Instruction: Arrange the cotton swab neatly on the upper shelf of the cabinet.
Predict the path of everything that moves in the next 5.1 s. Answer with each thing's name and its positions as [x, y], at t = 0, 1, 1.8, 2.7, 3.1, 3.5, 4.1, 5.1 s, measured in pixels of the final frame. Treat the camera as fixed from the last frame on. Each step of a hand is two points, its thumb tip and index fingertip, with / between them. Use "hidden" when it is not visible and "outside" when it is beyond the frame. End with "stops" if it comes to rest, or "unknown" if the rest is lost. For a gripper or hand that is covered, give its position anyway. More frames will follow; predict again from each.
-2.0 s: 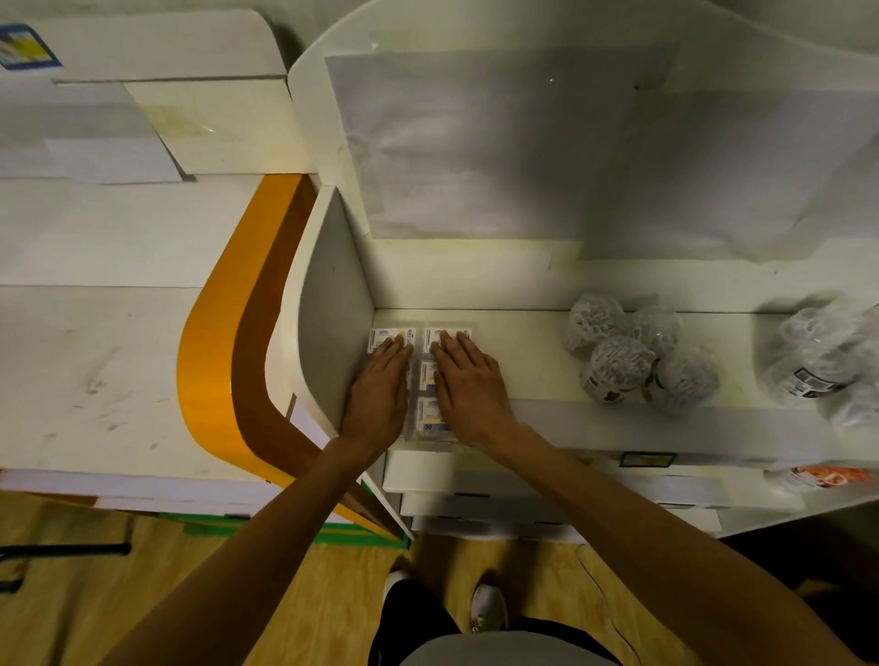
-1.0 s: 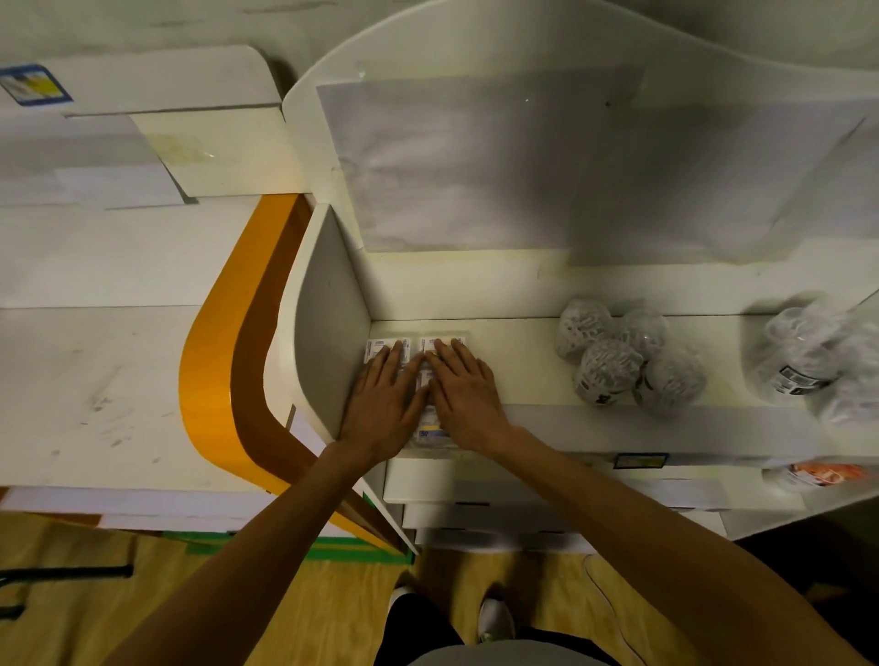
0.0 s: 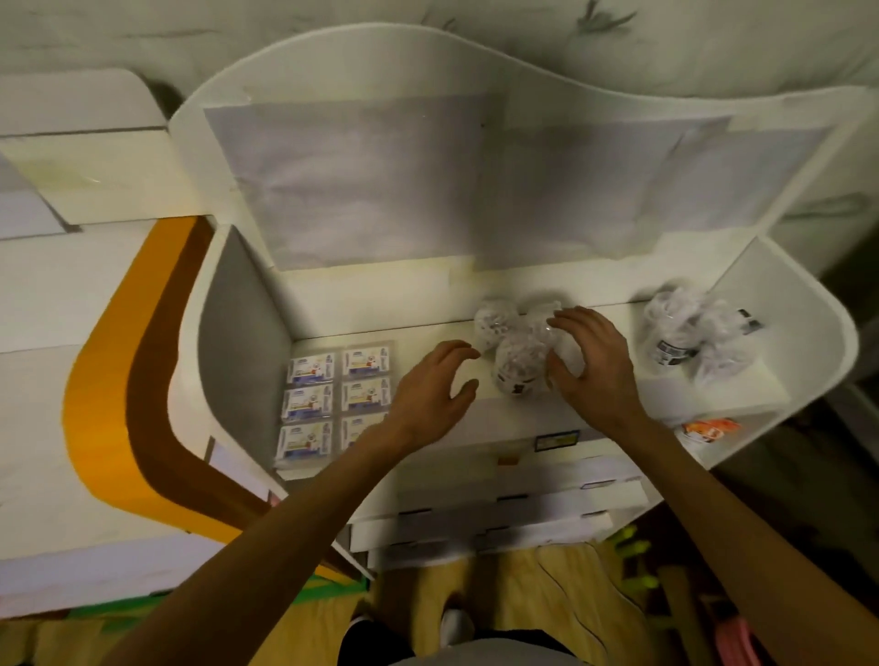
large round bagged cotton swab pack: [519, 364] [495, 371] [475, 397] [490, 395] [497, 392] [496, 393] [500, 392] [499, 386]
large round bagged cotton swab pack: [564, 357] [573, 374] [522, 368] [490, 349] stops
large round bagged cotton swab pack: [496, 324] [496, 324] [496, 324] [496, 324] [496, 324] [496, 324] [493, 308] [571, 348]
large round bagged cotton swab pack: [544, 320] [544, 320] [544, 320] [543, 328] [544, 330] [553, 342] stops
left hand: [475, 379]/[476, 351] [507, 370]/[477, 341] [493, 413]/[479, 365] [515, 405]/[489, 341] [521, 400]/[506, 342] [521, 402]/[505, 348] stops
right hand: [552, 349]/[553, 324] [597, 360]/[596, 342] [525, 374]/[540, 338] [536, 326]/[547, 292] [530, 331]/[548, 299] [532, 311]/[561, 303] [483, 311]/[498, 290] [576, 350]/[593, 332]

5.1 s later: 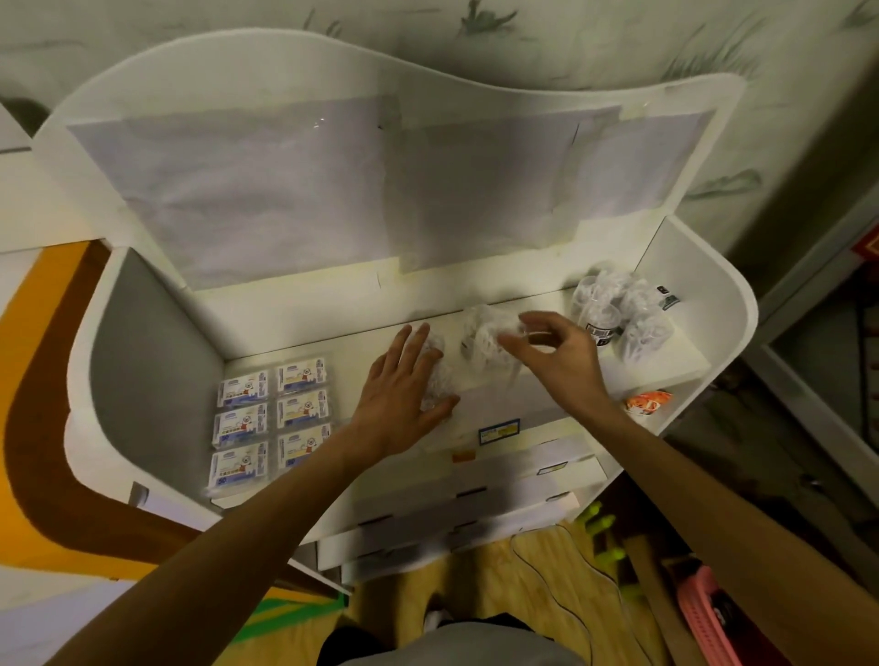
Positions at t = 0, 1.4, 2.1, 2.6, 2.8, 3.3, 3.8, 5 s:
large round bagged cotton swab pack: [439, 384] [437, 390] [462, 387] [472, 389] [470, 391] [467, 394] [467, 394] [474, 390]
large round bagged cotton swab pack: [433, 349] [417, 348] [417, 348] [417, 348] [417, 348] [419, 343] [456, 344] [459, 344]
large round bagged cotton swab pack: [499, 341] [489, 381] [507, 382] [520, 383] [517, 386] stops
large round bagged cotton swab pack: [479, 323] [479, 323] [479, 323] [479, 323] [479, 323] [483, 331] [509, 327] [499, 339]
left hand: [457, 395]/[439, 347] [442, 408]/[425, 366] [463, 404]/[439, 364] [480, 408]/[453, 366] [469, 396]/[440, 363] [416, 338]/[390, 320] [459, 338]/[440, 335] [459, 342]/[449, 332]
right hand: [502, 342]/[519, 322] [485, 370]/[509, 362] [497, 366]/[513, 373] [510, 368]/[522, 367] [516, 349]/[529, 336] [463, 331]/[481, 302] [498, 332]/[495, 304] [512, 331]/[508, 320]

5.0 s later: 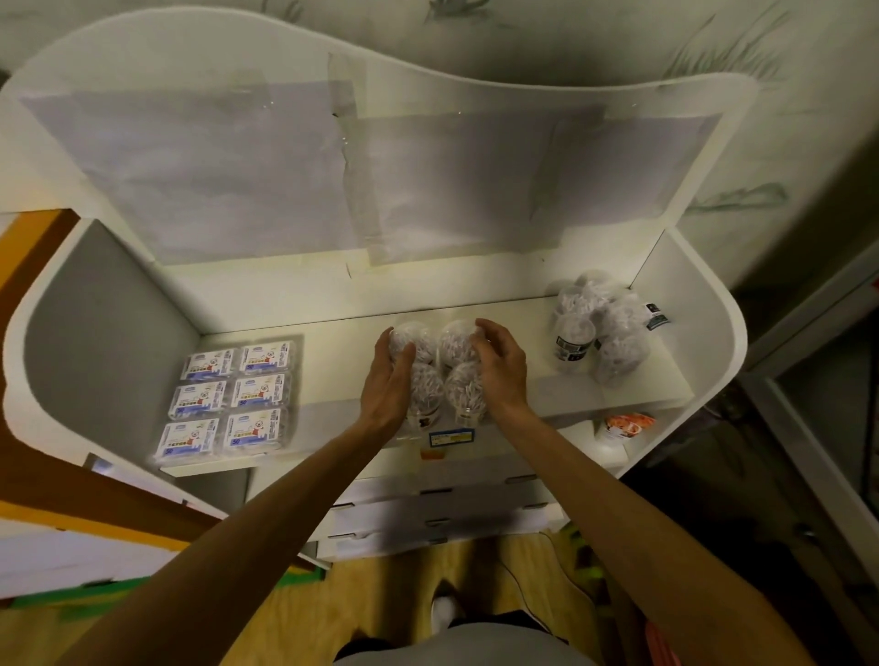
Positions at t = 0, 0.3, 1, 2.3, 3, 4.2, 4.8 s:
small black-labeled cotton swab pack: [573, 339] [573, 339] [573, 339] [573, 339] [573, 339] [569, 339] [553, 364]
left hand: [412, 343]/[406, 331] [405, 340]/[378, 328] [420, 367]/[415, 348] [370, 366]/[347, 347] [475, 417]/[470, 370] [595, 362]/[566, 321] [580, 379]/[547, 331]
right hand: [475, 336]/[474, 324] [485, 335]/[495, 319] [461, 359]/[487, 329] [567, 345]/[549, 340] [612, 429]/[603, 421] [612, 377]/[617, 337] [643, 383]/[633, 340]

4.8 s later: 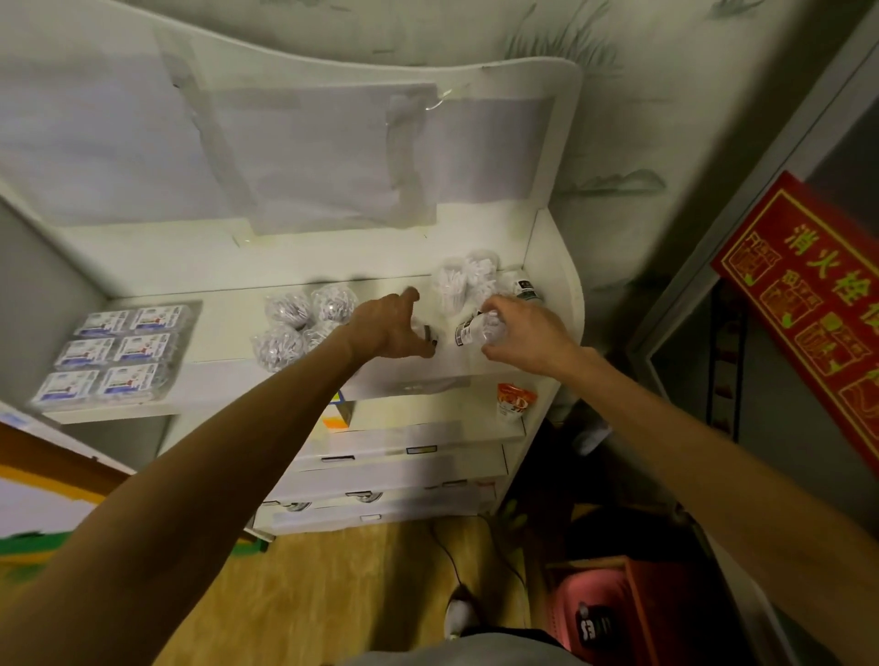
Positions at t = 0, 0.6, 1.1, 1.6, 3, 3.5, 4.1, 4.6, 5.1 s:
small black-labeled cotton swab pack: [420, 332] [431, 314] [426, 338] [429, 337] [500, 337] [499, 337] [498, 345] stops
small black-labeled cotton swab pack: [481, 330] [495, 324] [486, 339] [468, 336] [532, 339] [535, 331] [534, 345] stops
small black-labeled cotton swab pack: [450, 286] [450, 286] [450, 286] [450, 286] [450, 286] [450, 286] [450, 281] [446, 277] [416, 328]
small black-labeled cotton swab pack: [483, 293] [483, 293] [483, 293] [483, 293] [483, 293] [483, 293] [486, 305] [485, 300] [450, 328]
left hand: [432, 344]/[412, 301] [448, 339]/[419, 301] [449, 359]/[413, 314] [441, 350]/[419, 307] [515, 347]/[490, 314] [521, 322]/[485, 294] [451, 295]/[440, 258] [452, 291]/[432, 261] [407, 340]/[417, 288]
right hand: [488, 349]/[485, 310] [508, 350]/[504, 302] [499, 352]/[478, 315] [465, 340]/[467, 314] [539, 342]/[529, 314] [524, 321]/[529, 297] [472, 293]/[494, 275] [475, 289]/[491, 270] [443, 325]/[444, 294]

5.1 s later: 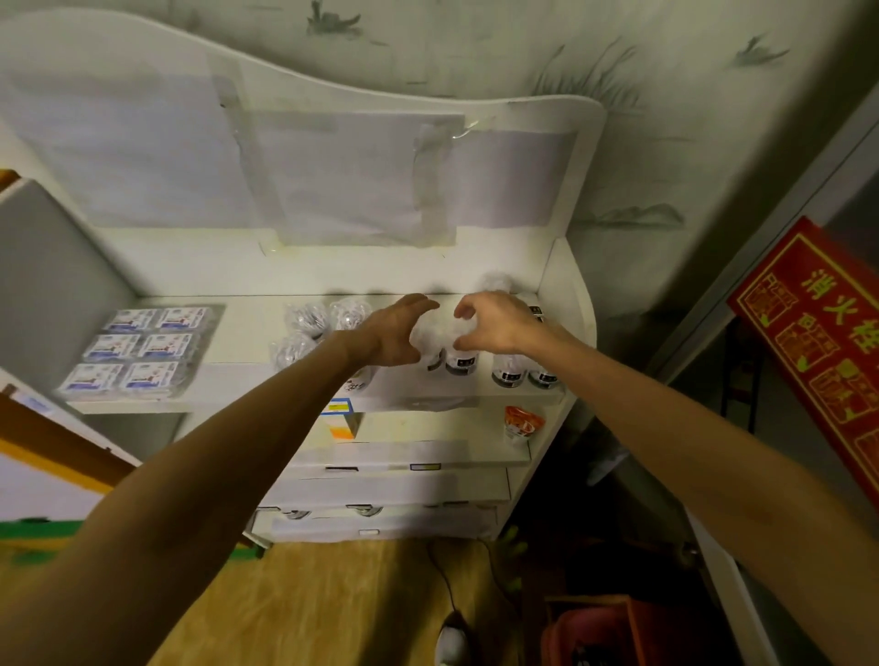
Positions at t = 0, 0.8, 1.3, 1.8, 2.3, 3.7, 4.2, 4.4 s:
small black-labeled cotton swab pack: [429, 345] [427, 349] [433, 358] [437, 366] hidden [462, 319] stops
small black-labeled cotton swab pack: [461, 347] [465, 353] [473, 361] stops
small black-labeled cotton swab pack: [496, 287] [496, 287] [496, 287] [496, 287] [496, 287] [493, 287] [498, 308] [500, 309]
left hand: [419, 356]/[433, 306] [434, 352]/[430, 313] [436, 364]/[438, 326] [469, 368]/[463, 319] [473, 372]/[467, 334] [468, 309]/[453, 293] [470, 329]/[453, 294] [472, 328]/[456, 293]
right hand: [455, 344]/[459, 313] [459, 354]/[459, 321] [462, 359]/[470, 324] [512, 379]/[496, 333] [506, 370]/[503, 330] [502, 295]/[504, 262] [478, 286]/[502, 287] [490, 302]/[497, 285]

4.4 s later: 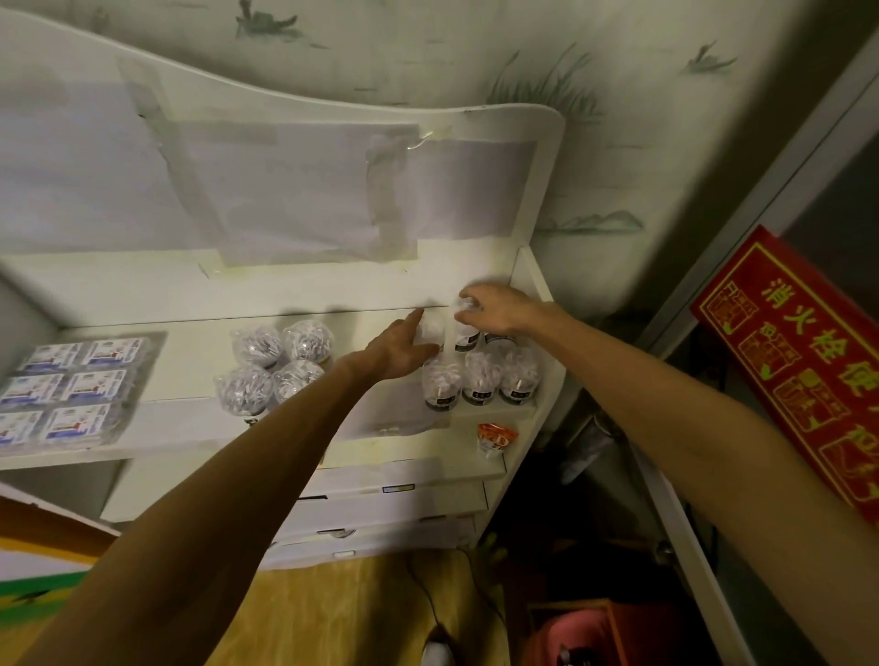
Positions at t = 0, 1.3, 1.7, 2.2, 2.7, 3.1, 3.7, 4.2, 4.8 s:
left hand: [438, 347]/[420, 310] [448, 344]/[427, 314] [450, 344]/[426, 311] [451, 347]/[427, 311] [453, 343]/[433, 305] [455, 346]/[429, 307] [459, 353]/[433, 311] [461, 352]/[439, 311] [431, 339]/[437, 318]
right hand: [456, 317]/[463, 297] [499, 351]/[504, 305] [491, 336]/[500, 299] [492, 333]/[497, 299] [490, 329]/[510, 310] [491, 334]/[512, 317] [459, 327]/[461, 301] [458, 331]/[467, 309] [471, 330]/[472, 316]

